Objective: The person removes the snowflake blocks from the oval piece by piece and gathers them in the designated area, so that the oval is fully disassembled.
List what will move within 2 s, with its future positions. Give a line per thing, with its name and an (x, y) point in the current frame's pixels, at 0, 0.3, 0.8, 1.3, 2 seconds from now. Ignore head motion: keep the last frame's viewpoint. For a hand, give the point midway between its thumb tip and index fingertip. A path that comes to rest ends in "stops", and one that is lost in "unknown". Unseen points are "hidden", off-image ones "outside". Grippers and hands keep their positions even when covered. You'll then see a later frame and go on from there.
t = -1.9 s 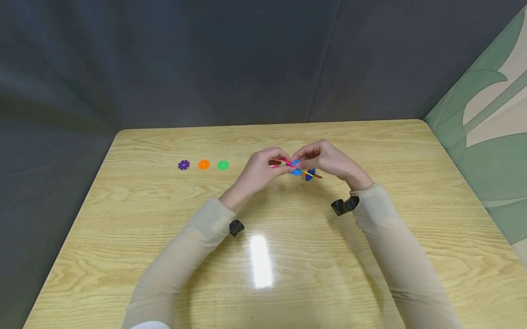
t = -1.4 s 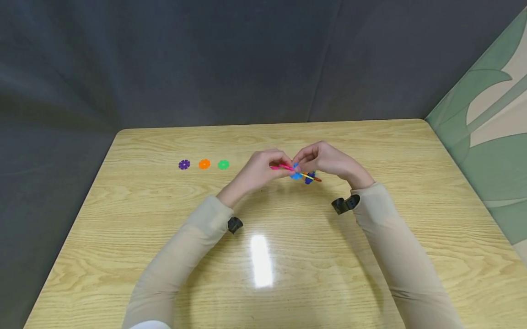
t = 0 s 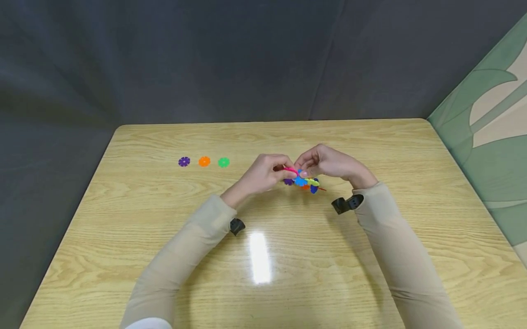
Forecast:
chain of interlocked multicolored snowflake blocks: (300, 184) (299, 181) (301, 183) (301, 184) (293, 167)
pink snowflake block: (291, 170) (291, 170) (293, 173) (294, 173) (273, 154)
left hand: (303, 175) (302, 175) (303, 178) (302, 178) (284, 153)

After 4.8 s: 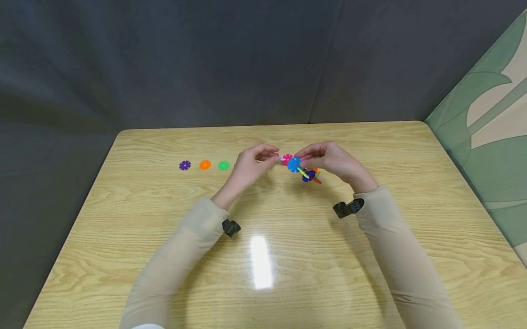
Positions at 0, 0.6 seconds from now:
left hand: (285, 154) (296, 163)

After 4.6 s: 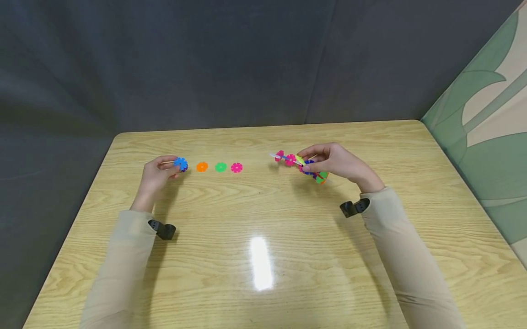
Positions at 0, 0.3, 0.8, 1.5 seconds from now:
light blue snowflake block: (180, 164) (167, 167) (164, 170) (167, 171)
left hand: (184, 161) (171, 165) stops

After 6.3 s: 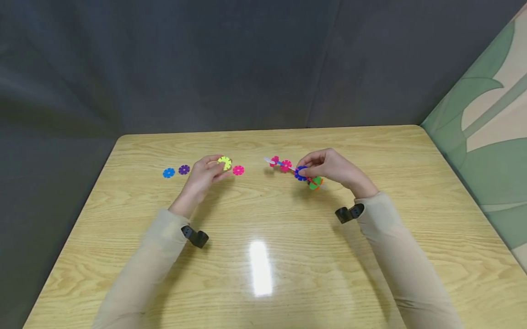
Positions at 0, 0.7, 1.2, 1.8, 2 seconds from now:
yellow snowflake block: (225, 163) (183, 172) (171, 181) (167, 185) (169, 185)
left hand: (229, 160) (187, 168) (172, 178) (169, 183) (170, 182)

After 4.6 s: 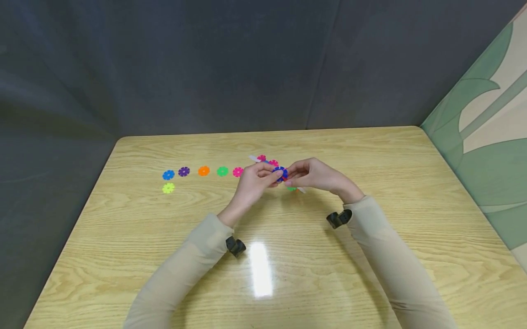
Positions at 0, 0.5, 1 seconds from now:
dark blue snowflake block: (280, 174) (278, 174) (257, 170)
left hand: (287, 173) (284, 172) (261, 168)

